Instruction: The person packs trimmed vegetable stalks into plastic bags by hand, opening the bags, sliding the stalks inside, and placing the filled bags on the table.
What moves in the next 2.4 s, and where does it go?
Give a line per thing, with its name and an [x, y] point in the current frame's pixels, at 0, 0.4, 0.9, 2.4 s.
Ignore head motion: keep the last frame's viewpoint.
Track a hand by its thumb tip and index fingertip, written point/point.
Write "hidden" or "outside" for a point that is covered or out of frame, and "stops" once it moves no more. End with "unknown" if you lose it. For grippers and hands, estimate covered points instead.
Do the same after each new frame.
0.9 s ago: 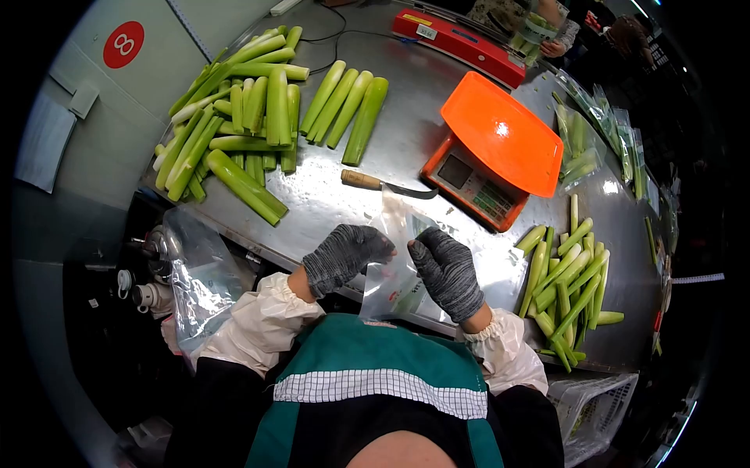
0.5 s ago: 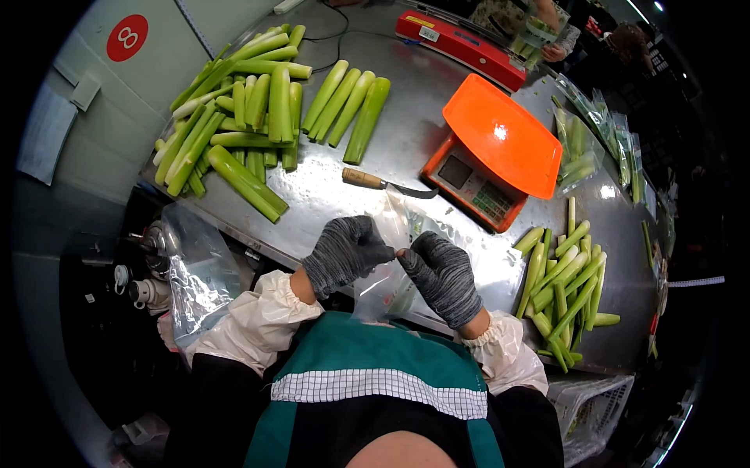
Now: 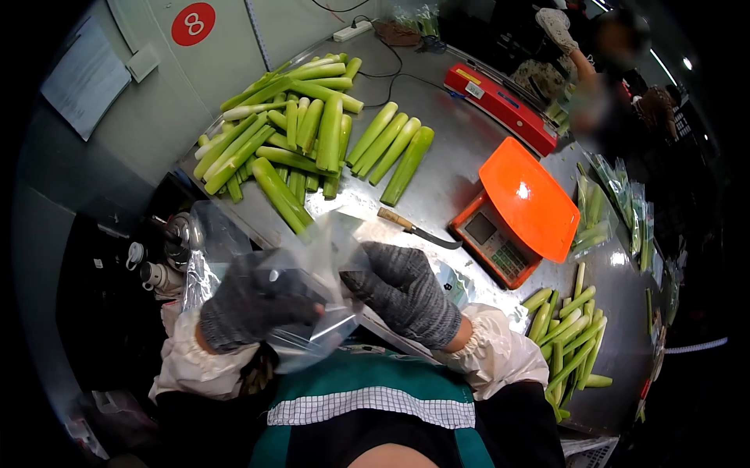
clear plastic bag: [314, 287] [203, 247] [222, 249] [262, 238]
pair of green vegetable stalks: [402, 158] [402, 158] [402, 158] [374, 242]
left hand: [315, 314]/[316, 290] [166, 333]/[148, 319] [194, 280]/[188, 274] [303, 232]/[300, 228]
right hand: [347, 277]/[345, 265] [199, 303]/[190, 281] [383, 173]/[419, 157] [394, 287]/[405, 232]

